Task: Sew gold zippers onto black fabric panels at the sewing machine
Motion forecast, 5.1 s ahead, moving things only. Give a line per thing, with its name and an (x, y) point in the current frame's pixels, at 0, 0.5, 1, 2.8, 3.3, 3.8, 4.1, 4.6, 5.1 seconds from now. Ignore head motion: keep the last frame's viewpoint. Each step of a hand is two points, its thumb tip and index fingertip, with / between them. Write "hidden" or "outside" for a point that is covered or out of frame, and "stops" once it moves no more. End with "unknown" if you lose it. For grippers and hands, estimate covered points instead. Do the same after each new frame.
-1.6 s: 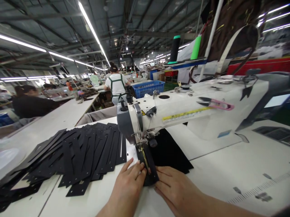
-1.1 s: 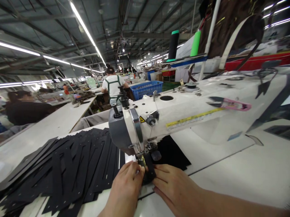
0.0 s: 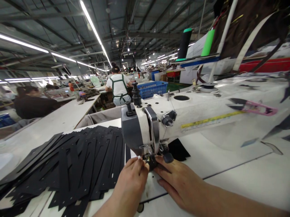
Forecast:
black fabric panel with gold zipper: (169, 152) (171, 150) (172, 148) (189, 172) (183, 174) (195, 191) (185, 200) (183, 197) (180, 194)
left hand: (147, 169)/(150, 167) (147, 169)/(150, 169) (146, 168)/(149, 169) (139, 176)/(146, 180) (194, 216)/(204, 211) (157, 192)/(160, 189) (146, 173)/(149, 169) (146, 175)/(150, 170) (145, 168)/(147, 168)
right hand: (162, 178)/(150, 171) (155, 165)/(149, 166) (154, 163)/(150, 166) unknown

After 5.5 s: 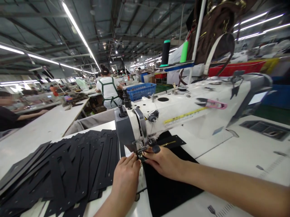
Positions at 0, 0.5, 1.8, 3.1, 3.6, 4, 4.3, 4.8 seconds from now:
black fabric panel with gold zipper: (169, 180) (169, 174) (171, 170) (173, 172) (171, 185) (172, 164) (169, 181) (169, 186)
left hand: (139, 162)/(141, 163) (138, 162)/(140, 163) (142, 186)/(147, 182) (143, 173)/(148, 174) (139, 162)/(142, 166) (135, 170)/(139, 171) (141, 182)/(145, 179) (141, 175)/(144, 176)
right hand: (148, 159)/(144, 161) (147, 159)/(146, 161) (180, 183)/(169, 176) (178, 191)/(171, 201) outside/(118, 205) unknown

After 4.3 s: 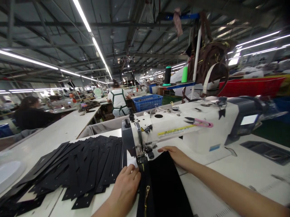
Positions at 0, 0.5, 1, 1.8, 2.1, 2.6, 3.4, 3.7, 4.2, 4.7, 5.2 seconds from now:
black fabric panel with gold zipper: (162, 187) (162, 191) (164, 199) (171, 200) (168, 201) (170, 202) (172, 194) (164, 179) (165, 182) (163, 183) (159, 174)
left hand: (138, 183)/(142, 182) (139, 178)/(142, 180) (139, 180)/(142, 181) (140, 179)/(143, 178) (138, 178)/(143, 169) (141, 177)/(148, 173) (141, 173)/(146, 171) (141, 185)/(147, 179) (142, 188)/(148, 184) (142, 186)/(148, 181) (143, 176)/(146, 173)
right hand: (161, 148)/(157, 153) (163, 157)/(159, 156) (163, 154)/(163, 157) (155, 162)/(153, 163) (150, 174)/(144, 166) (150, 175)/(144, 166) (149, 169)/(144, 165) (153, 210)/(151, 193) outside/(155, 215) (150, 179)/(146, 168) (148, 174)/(144, 169)

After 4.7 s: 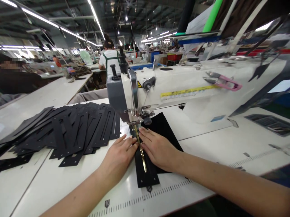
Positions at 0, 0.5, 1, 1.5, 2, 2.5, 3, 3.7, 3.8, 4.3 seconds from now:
black fabric panel with gold zipper: (155, 148) (152, 140) (154, 139) (152, 133) (150, 132) (148, 131) (149, 125) (152, 129) stops
left hand: (133, 150)/(139, 146) (133, 141)/(138, 139) (132, 147)/(139, 145) (131, 140)/(138, 137) (127, 142)/(137, 136) (127, 146)/(139, 136) (126, 139)/(130, 136) (130, 144)/(136, 145) (131, 145)/(137, 146) (133, 141)/(137, 143)
right hand: (142, 144)/(138, 134) (139, 140)/(135, 135) (143, 143)/(137, 135) (140, 134)/(135, 131) (139, 129)/(138, 130) (138, 123)/(140, 127) (139, 132)/(137, 137) (142, 144)/(134, 141) (142, 145)/(135, 141) (141, 141)/(135, 138)

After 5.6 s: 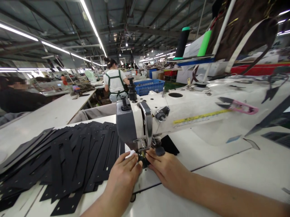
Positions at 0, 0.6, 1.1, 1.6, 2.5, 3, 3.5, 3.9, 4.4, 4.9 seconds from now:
black fabric panel with gold zipper: (164, 147) (164, 145) (163, 144) (155, 146) (178, 167) (172, 172) (179, 180) (174, 179) (176, 181) (169, 174)
left hand: (141, 167)/(144, 166) (140, 163)/(142, 163) (138, 161)/(141, 162) (140, 169)/(145, 166) (135, 169)/(146, 174) (175, 211)/(185, 206) (156, 192)/(161, 189) (139, 167)/(143, 164) (141, 168)/(144, 165) (139, 161)/(141, 161)
right hand: (151, 163)/(144, 160) (150, 160)/(144, 157) (149, 158)/(144, 157) (164, 156)/(161, 153) (158, 177)/(156, 184) unknown

